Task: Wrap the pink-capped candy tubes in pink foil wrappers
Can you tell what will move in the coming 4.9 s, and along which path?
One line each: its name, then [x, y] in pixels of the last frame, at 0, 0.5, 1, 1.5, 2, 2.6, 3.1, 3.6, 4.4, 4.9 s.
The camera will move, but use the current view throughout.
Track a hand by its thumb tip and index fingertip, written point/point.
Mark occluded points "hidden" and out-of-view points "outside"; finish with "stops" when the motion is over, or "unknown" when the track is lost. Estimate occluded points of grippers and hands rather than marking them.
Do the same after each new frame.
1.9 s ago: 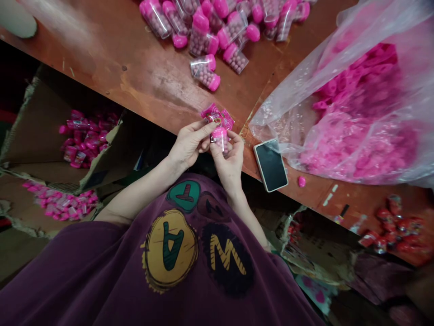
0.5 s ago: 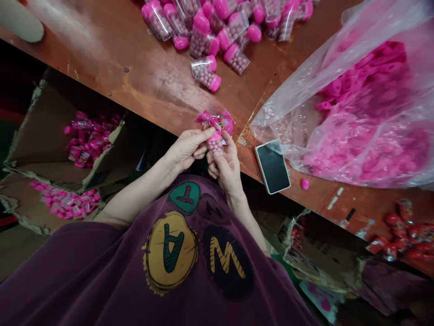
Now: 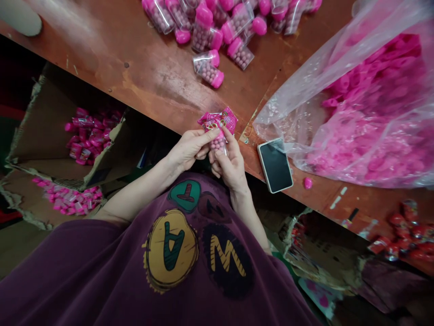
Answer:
pink-capped candy tube: [212, 75] [212, 75] [212, 75] [212, 75] [212, 75] [212, 75] [212, 75] [212, 75] [215, 75] [241, 80]
pink foil wrapper: [210, 122] [213, 123] [215, 125] [213, 125] [213, 127] [214, 130] [214, 137] [217, 138] hidden hidden
left hand: [224, 123]/[212, 145] [226, 125]/[215, 146] [226, 131]/[216, 147] [219, 127]/[213, 146] [222, 126]/[211, 146] [220, 133]/[213, 146] [224, 143]/[215, 151] [225, 145]/[215, 155] [205, 128]/[208, 129] [222, 140]/[228, 142]
right hand: [214, 147]/[219, 127] [211, 148]/[221, 127] [213, 148]/[222, 130] [211, 149]/[219, 128] [212, 150]/[220, 129] [211, 150]/[221, 129] [212, 150]/[219, 128] [213, 152]/[221, 127] [214, 77]/[215, 73] [249, 81]/[245, 75]

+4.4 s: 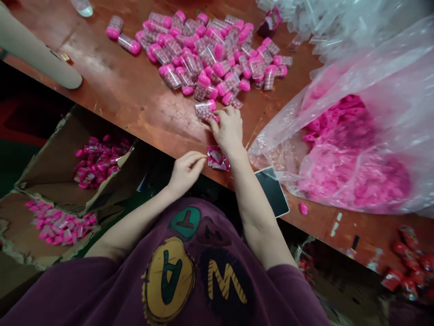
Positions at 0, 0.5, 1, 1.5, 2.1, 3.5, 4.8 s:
pink-capped candy tube: [212, 118] [233, 122] [250, 116] [252, 160] [244, 170] [239, 171] [243, 164]
pink foil wrapper: hidden [215, 153] [210, 144] [210, 142] [222, 147] [221, 156] [214, 156]
left hand: [204, 159]/[207, 159] [220, 168]/[224, 170] [212, 156]/[214, 155] [216, 145]/[206, 137] [217, 158]/[225, 156] [218, 156]/[216, 165] [212, 153]/[204, 163]
right hand: [212, 118]/[212, 115] [240, 122]/[236, 117] [259, 114]/[257, 113] [258, 149]/[247, 138] [246, 153]/[238, 152] [227, 164]/[235, 154] [226, 156]/[233, 149]

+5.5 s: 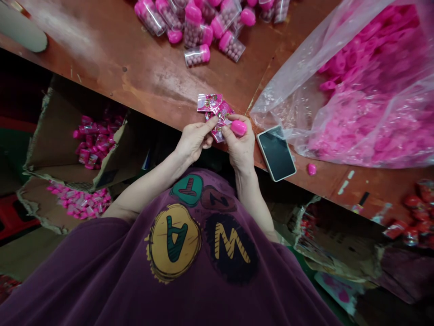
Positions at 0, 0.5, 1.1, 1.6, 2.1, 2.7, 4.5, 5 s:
pink-capped candy tube: [237, 129] [236, 140] [223, 142] [221, 141] [219, 136] [217, 137] [145, 87] [145, 87]
pink-capped candy tube: [197, 56] [197, 56] [197, 56] [197, 56] [197, 56] [197, 56] [218, 53] [246, 101]
pink foil wrapper: [218, 126] [211, 118] [214, 119] [217, 117] [212, 118] [209, 117] [147, 87] [147, 87]
left hand: [222, 114]/[212, 131] [208, 112]/[198, 126] [211, 110]/[205, 128] [220, 114]/[213, 134] [224, 125]/[216, 134] [221, 122]/[215, 138] [201, 115]/[211, 102] [202, 108]/[207, 104]
right hand: [222, 124]/[227, 117] [233, 127]/[235, 130] [225, 132]/[227, 128] [222, 134]/[223, 126] [217, 140]/[226, 124] [217, 139]/[223, 126] [208, 59]/[214, 35] [231, 95]/[240, 99]

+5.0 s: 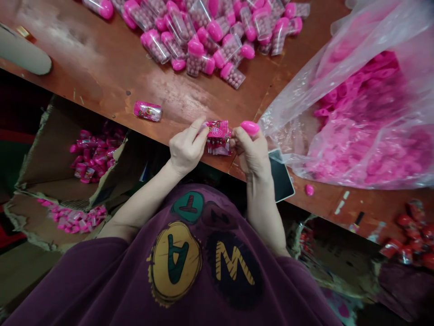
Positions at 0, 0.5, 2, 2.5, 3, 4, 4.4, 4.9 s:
pink-capped candy tube: [247, 132] [244, 135] [245, 135] [244, 143] [238, 150] [230, 154] [226, 154] [224, 154]
pink foil wrapper: [218, 129] [221, 135] [221, 129] [219, 141] [211, 134] [210, 135] [214, 134] [217, 133]
left hand: [204, 132]/[208, 128] [203, 136]/[212, 126] [221, 121]/[212, 137] [229, 139]/[219, 150] [217, 127]/[204, 143] [214, 123]/[204, 144] [222, 131]/[212, 145] [229, 140]/[221, 141]
right hand: [233, 127]/[240, 127] [237, 140]/[238, 128] [228, 133]/[237, 127] [229, 139]/[233, 132] [233, 144]/[234, 145] [221, 156]/[234, 143] [217, 157]/[231, 146] [214, 158]/[226, 145]

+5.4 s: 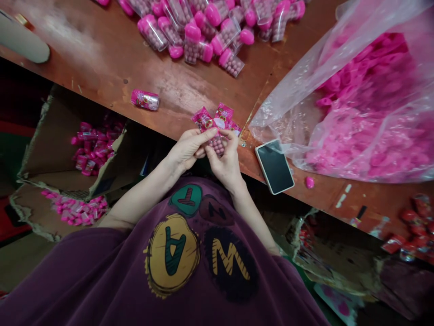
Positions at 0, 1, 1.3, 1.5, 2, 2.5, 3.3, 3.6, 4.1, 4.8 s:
pink-capped candy tube: [216, 142] [173, 102] [149, 81] [160, 93] stops
pink-capped candy tube: [231, 62] [231, 62] [231, 62] [231, 60] [249, 122] [240, 121] [239, 130] [234, 135] [227, 144] [219, 146]
pink foil wrapper: [204, 120] [172, 102] [152, 84] [161, 92] stops
pink foil wrapper: hidden hidden hidden hidden [225, 112] [217, 109] [219, 129] [211, 127] [207, 128] [211, 125]
left hand: [221, 125]/[210, 140] [188, 110]/[188, 124] [176, 99]/[183, 115] [208, 124]/[210, 128] [222, 117]/[217, 120] [219, 113]/[211, 121] [222, 132]/[211, 141] [215, 120]/[201, 134] [211, 119]/[199, 134] [223, 129]/[213, 135]
right hand: [205, 145]/[217, 131] [198, 127]/[204, 117] [243, 53]/[241, 56] [226, 62]/[232, 54] [241, 111]/[250, 111] [226, 120]/[239, 113] [224, 129]/[232, 122] [241, 128]/[231, 119] [236, 135]/[228, 133] [224, 142]/[225, 129]

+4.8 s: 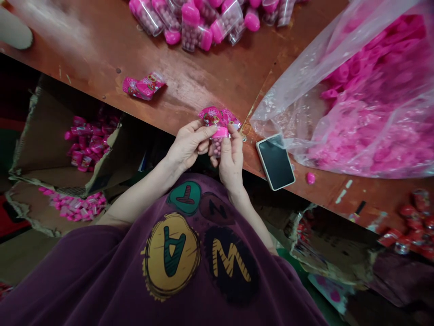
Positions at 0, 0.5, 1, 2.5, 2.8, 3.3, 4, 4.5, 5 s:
pink-capped candy tube: [219, 141] [219, 142] [224, 140] [142, 68] stops
pink-capped candy tube: hidden hidden hidden [234, 47] [266, 119] [240, 148] [237, 128] [234, 134] [237, 135]
pink foil wrapper: [210, 119] [213, 120] [220, 122] [143, 69] stops
left hand: [223, 123]/[212, 130] [226, 128]/[216, 142] [228, 128]/[219, 147] [199, 123]/[200, 123] [215, 136]/[226, 133] [206, 122]/[206, 124] [216, 125]/[209, 128] [224, 131]/[207, 143] [215, 120]/[200, 136]
right hand: [224, 136]/[225, 123] [221, 137]/[226, 122] [228, 136]/[224, 120] [230, 59]/[234, 52] [264, 119]/[274, 120] [238, 137]/[235, 134] [219, 129]/[231, 121] [219, 134]/[224, 122] [238, 125]/[236, 131]

